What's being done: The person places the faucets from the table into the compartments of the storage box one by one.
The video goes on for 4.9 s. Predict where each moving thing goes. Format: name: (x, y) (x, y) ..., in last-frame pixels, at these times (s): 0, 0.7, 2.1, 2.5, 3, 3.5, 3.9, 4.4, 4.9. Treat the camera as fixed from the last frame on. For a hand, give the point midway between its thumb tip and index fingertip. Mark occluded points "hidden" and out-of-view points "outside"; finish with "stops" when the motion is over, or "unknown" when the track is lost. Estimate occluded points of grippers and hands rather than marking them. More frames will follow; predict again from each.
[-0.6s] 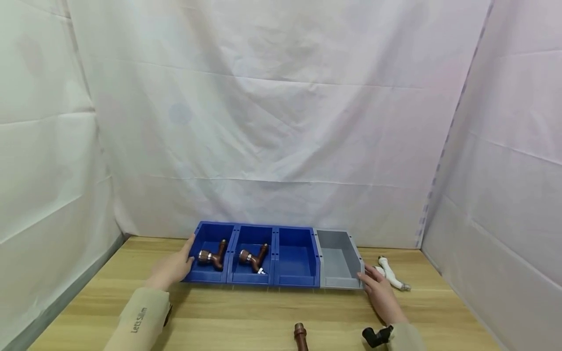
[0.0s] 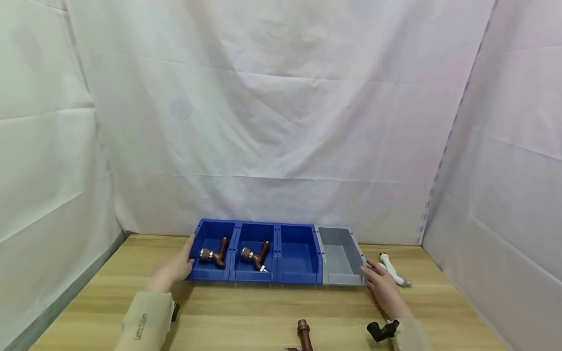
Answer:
brown faucet with chrome-capped knob: (305, 338) (305, 338) (299, 348) (297, 347) (297, 344) stops
right hand: (365, 263) (342, 253) outside outside outside stops

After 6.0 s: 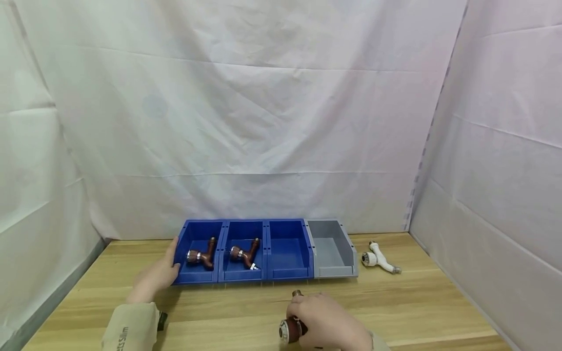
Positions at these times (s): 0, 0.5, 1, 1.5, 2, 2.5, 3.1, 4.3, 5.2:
brown faucet with chrome-capped knob: (298, 327) (297, 319) (297, 312) (295, 306) (296, 299) (295, 293) (297, 285) (291, 267) (293, 262)
right hand: (291, 341) (291, 332) (294, 322) (294, 313) (293, 305) (293, 301) (294, 293) (287, 273) (287, 270)

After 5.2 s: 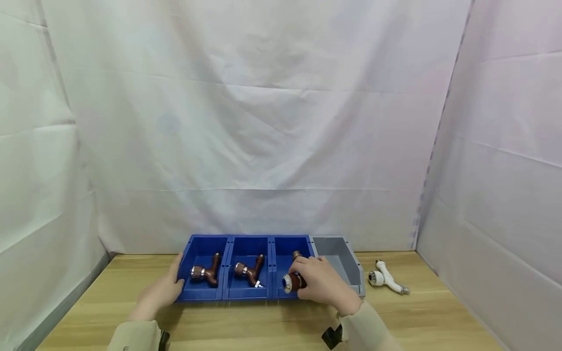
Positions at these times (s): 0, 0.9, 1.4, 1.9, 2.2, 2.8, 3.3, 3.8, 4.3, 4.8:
brown faucet with chrome-capped knob: (299, 279) (300, 274) (300, 268) (300, 266) (298, 265) (297, 263) (296, 263) (295, 263) stops
right hand: (293, 287) (296, 281) (296, 276) (295, 275) (294, 273) (293, 271) stops

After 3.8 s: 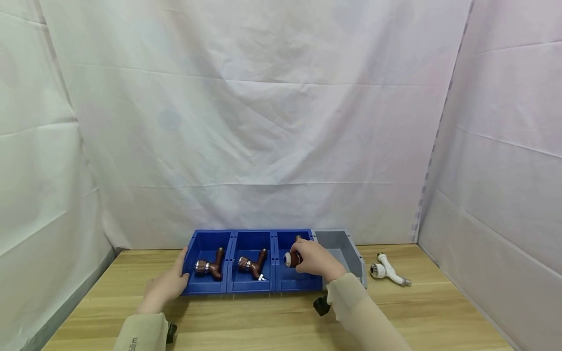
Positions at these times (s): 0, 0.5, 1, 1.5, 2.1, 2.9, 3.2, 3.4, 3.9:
brown faucet with chrome-capped knob: (298, 256) (297, 258) (295, 259) (294, 261) (292, 264) stops

